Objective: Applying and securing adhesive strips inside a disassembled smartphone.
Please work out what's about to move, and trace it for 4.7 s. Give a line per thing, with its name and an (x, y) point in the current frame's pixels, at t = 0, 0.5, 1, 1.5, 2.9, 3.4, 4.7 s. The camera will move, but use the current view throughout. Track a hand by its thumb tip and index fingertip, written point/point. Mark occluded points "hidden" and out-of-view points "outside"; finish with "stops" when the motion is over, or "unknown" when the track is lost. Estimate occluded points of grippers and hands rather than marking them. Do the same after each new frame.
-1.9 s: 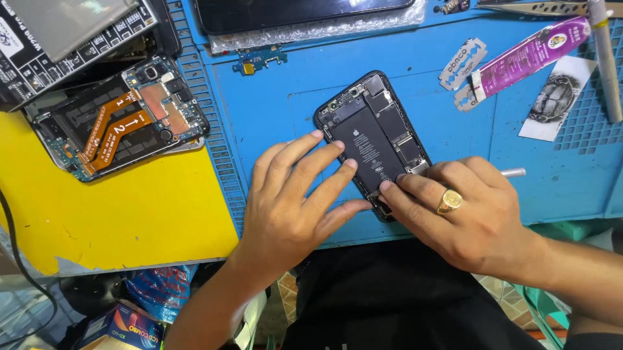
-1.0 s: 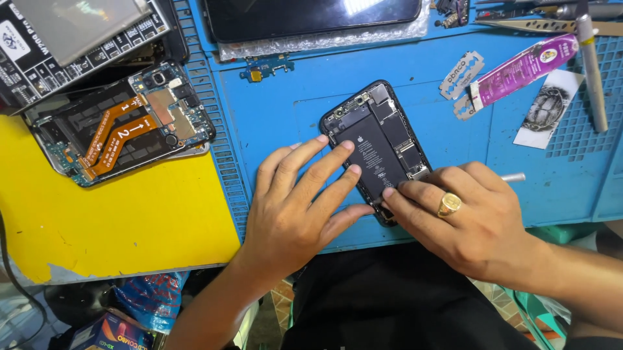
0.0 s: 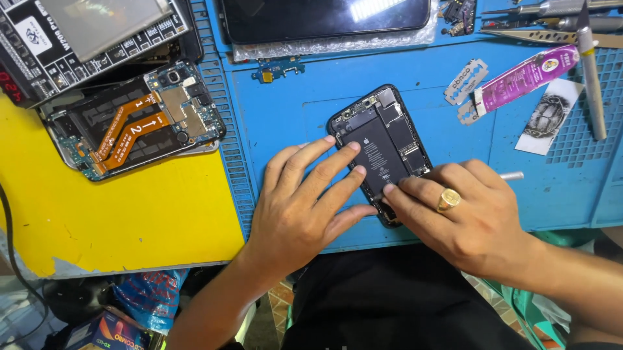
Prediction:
silver-handled craft knife: (510, 176) (511, 167) (508, 170) (509, 168) (493, 145) (491, 140) (489, 131)
left hand: (379, 206)/(362, 174) (382, 209)/(364, 174) (362, 188)/(373, 183) (351, 193)/(354, 195) (355, 183)/(332, 126) (362, 185)/(334, 113) (361, 186)/(334, 110)
right hand: (392, 203)/(389, 187) (389, 199)/(386, 179) (392, 197)/(389, 184) (392, 198)/(389, 180) (376, 178)/(373, 165) (379, 175)/(376, 161) (372, 167)/(370, 153)

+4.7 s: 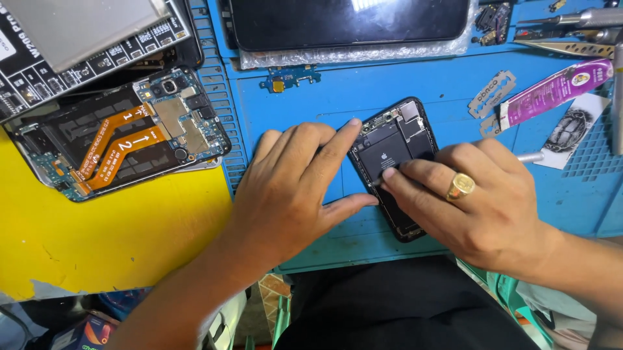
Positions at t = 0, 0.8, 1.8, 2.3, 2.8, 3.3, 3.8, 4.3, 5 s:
opened black iPhone with exposed battery: (400, 165) (398, 164) (398, 169) (404, 172) (413, 175) (413, 173) (408, 185) (402, 174) (452, 174)
silver-handled craft knife: (529, 157) (525, 156) (548, 178) (556, 180) (500, 173) (460, 210) (472, 244) (486, 245) (494, 255)
left hand: (376, 204)/(354, 125) (352, 173)/(375, 162) (299, 250)/(305, 252) outside (261, 269)/(274, 272) (268, 268)/(275, 271) (379, 226)/(381, 210) (407, 195)/(390, 160) (439, 223)/(433, 157)
right hand: (393, 187)/(391, 173) (399, 179)/(391, 169) (419, 191)/(417, 183) (426, 192)/(424, 183) (506, 174)/(510, 158) (470, 217)/(459, 178) (445, 245)/(455, 218) (457, 224)/(464, 213) (452, 261)/(428, 244)

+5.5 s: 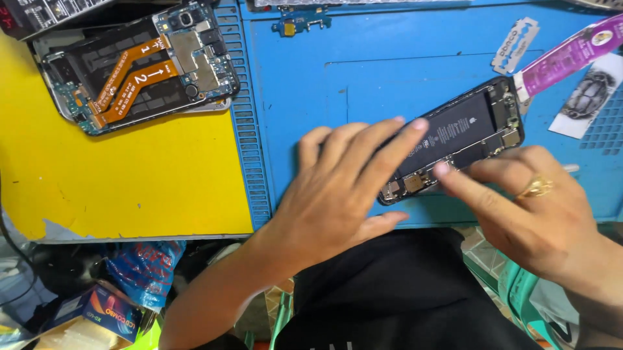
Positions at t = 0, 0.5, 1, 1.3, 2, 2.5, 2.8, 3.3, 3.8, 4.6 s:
silver-handled craft knife: (568, 168) (526, 151) (526, 149) (525, 147) (523, 143) (522, 139) stops
left hand: (406, 226)/(416, 130) (398, 198)/(381, 134) stops
right hand: (480, 180)/(445, 167) (422, 190)/(399, 169) (405, 184)/(396, 168) (403, 181)/(394, 167) (396, 176)/(393, 163) (390, 170)/(390, 155) (396, 169)/(393, 156) (391, 167)/(390, 152) stops

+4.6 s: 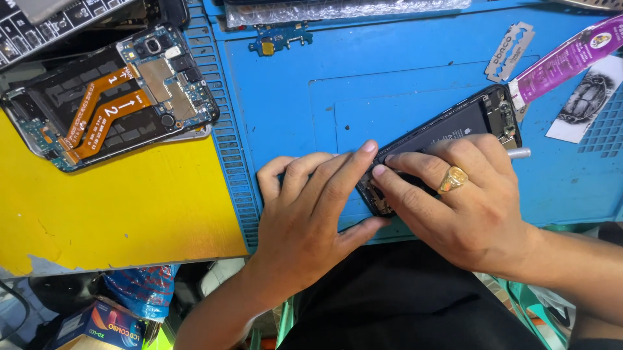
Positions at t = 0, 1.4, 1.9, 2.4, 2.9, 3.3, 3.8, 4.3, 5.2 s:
silver-handled craft knife: (518, 154) (517, 149) (518, 153) (520, 155) (518, 151) (519, 150) (538, 150) stops
left hand: (392, 217)/(369, 151) (391, 220)/(369, 150) (391, 220)/(371, 149) (393, 218)/(369, 148) (396, 218)/(368, 147) (362, 188)/(359, 170) (359, 172)/(353, 174) (349, 190)/(345, 186) (328, 214)/(341, 212)
right hand: (382, 184)/(379, 169) (378, 180)/(377, 165) (381, 180)/(378, 168) (379, 176)/(378, 162) (383, 171)/(379, 161) (380, 173)/(381, 161) (390, 167)/(394, 159) stops

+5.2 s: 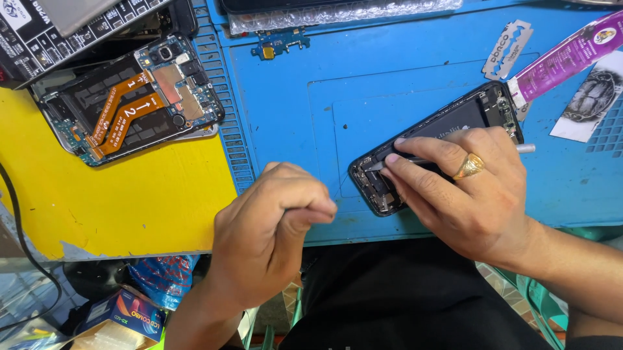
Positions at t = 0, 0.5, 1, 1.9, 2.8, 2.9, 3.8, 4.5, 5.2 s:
opened black iPhone with exposed battery: (435, 147) (435, 148) (434, 148) (436, 144) (436, 147) (436, 146) (435, 146) (435, 146) (431, 166)
silver-handled craft knife: (525, 149) (524, 150) (528, 150) (521, 167) (516, 163) (514, 159) (472, 149) (521, 150) (462, 161)
left hand: (310, 208)/(327, 207) (258, 293)/(269, 302) (297, 233)/(296, 236) (378, 213)/(351, 162) (378, 212)/(351, 160) (379, 211)/(351, 160) (341, 173)/(340, 162) (324, 222)/(328, 216) (308, 303)/(314, 279)
right hand: (384, 166)/(389, 158) (385, 168)/(390, 160) (389, 175)/(391, 167) (395, 197)/(387, 184) (385, 185)/(384, 179) (382, 183)/(381, 174) (473, 149)/(484, 140) (519, 149)/(530, 138) (463, 197)/(447, 111)

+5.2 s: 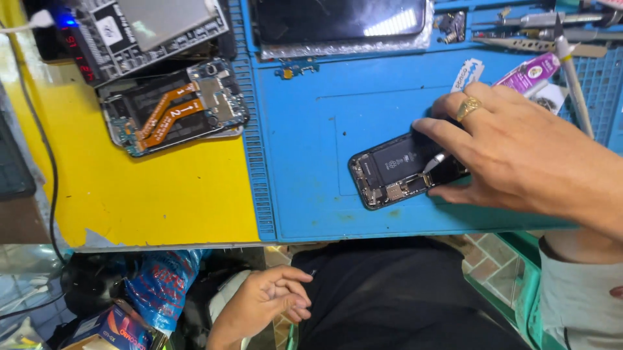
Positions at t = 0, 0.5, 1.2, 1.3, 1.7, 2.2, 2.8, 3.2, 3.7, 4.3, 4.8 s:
opened black iPhone with exposed battery: (414, 167) (408, 147) (404, 143) (409, 146) (401, 160) (396, 157) stops
silver-handled craft knife: (437, 160) (426, 170) (431, 168) (456, 182) (460, 202) (504, 174) (506, 177) (506, 175) (506, 175) (506, 171) (504, 169)
left hand: (303, 300)/(310, 279) (285, 245)/(288, 251) (361, 170)/(359, 106) (370, 170)/(372, 104) (372, 165)/(370, 128) (376, 186)/(367, 127) stops
right hand: (441, 193)/(423, 118) (398, 192)/(428, 106) (387, 196)/(434, 103) (416, 207)/(454, 121) (429, 240)/(442, 147) (422, 201)/(405, 186) (403, 199)/(401, 187) (400, 196)/(400, 183) stops

